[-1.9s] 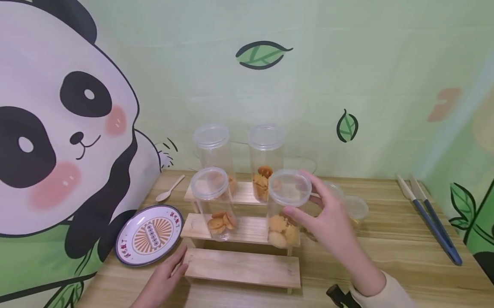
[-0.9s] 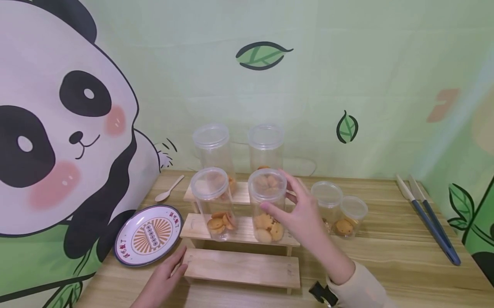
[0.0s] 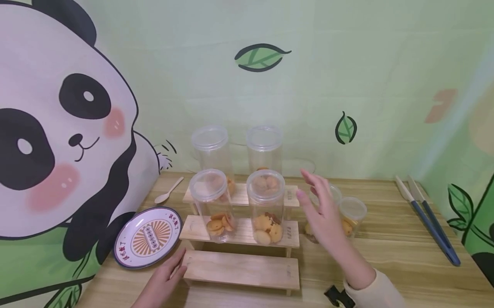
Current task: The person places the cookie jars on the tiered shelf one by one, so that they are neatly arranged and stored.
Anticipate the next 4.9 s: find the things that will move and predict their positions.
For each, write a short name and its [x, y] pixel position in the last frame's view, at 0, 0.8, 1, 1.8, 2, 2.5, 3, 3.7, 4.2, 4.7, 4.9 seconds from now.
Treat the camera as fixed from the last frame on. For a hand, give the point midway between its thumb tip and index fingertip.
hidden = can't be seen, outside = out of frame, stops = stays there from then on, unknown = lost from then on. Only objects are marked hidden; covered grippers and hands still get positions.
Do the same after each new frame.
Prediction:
tall clear jar of chocolate nut cookies: [326, 210] [326, 210] [326, 210] [321, 212] [322, 212] [324, 214] [322, 212] [321, 217] [329, 233] [317, 248] [306, 254]
right hand: [292, 178] [321, 188] [321, 191] [319, 193] [319, 193] [320, 193] [320, 192] [326, 195] [330, 209] [317, 223] [307, 230]

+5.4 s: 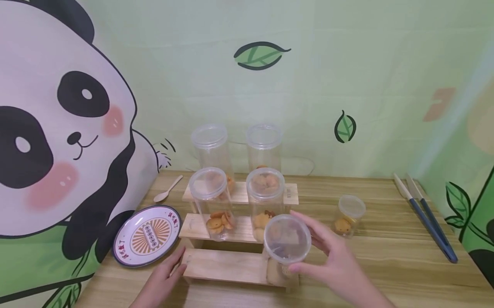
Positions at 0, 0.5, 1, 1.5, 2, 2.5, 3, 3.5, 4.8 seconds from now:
tall clear jar of chocolate nut cookies: [284, 252] [246, 254] [225, 248] [215, 251] [214, 248] stops
right hand: [284, 232] [248, 238] [227, 231] [216, 234] [213, 229] [212, 227] [212, 227] [227, 236] [346, 194]

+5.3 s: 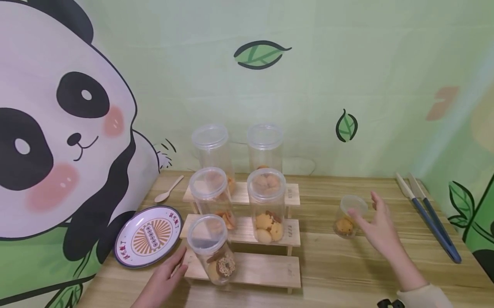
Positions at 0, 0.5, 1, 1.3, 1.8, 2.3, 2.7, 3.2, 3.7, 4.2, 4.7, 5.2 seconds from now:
small clear cookie jar: [350, 216] [350, 216] [350, 216] [351, 214] [350, 214] [342, 226] [329, 242] [306, 254] [287, 257] [279, 260] [274, 261] [274, 259]
right hand: [350, 196] [345, 199] [343, 199] [344, 198] [343, 200] [334, 210] [321, 226] [299, 238] [280, 241] [273, 242] [267, 244] [268, 241]

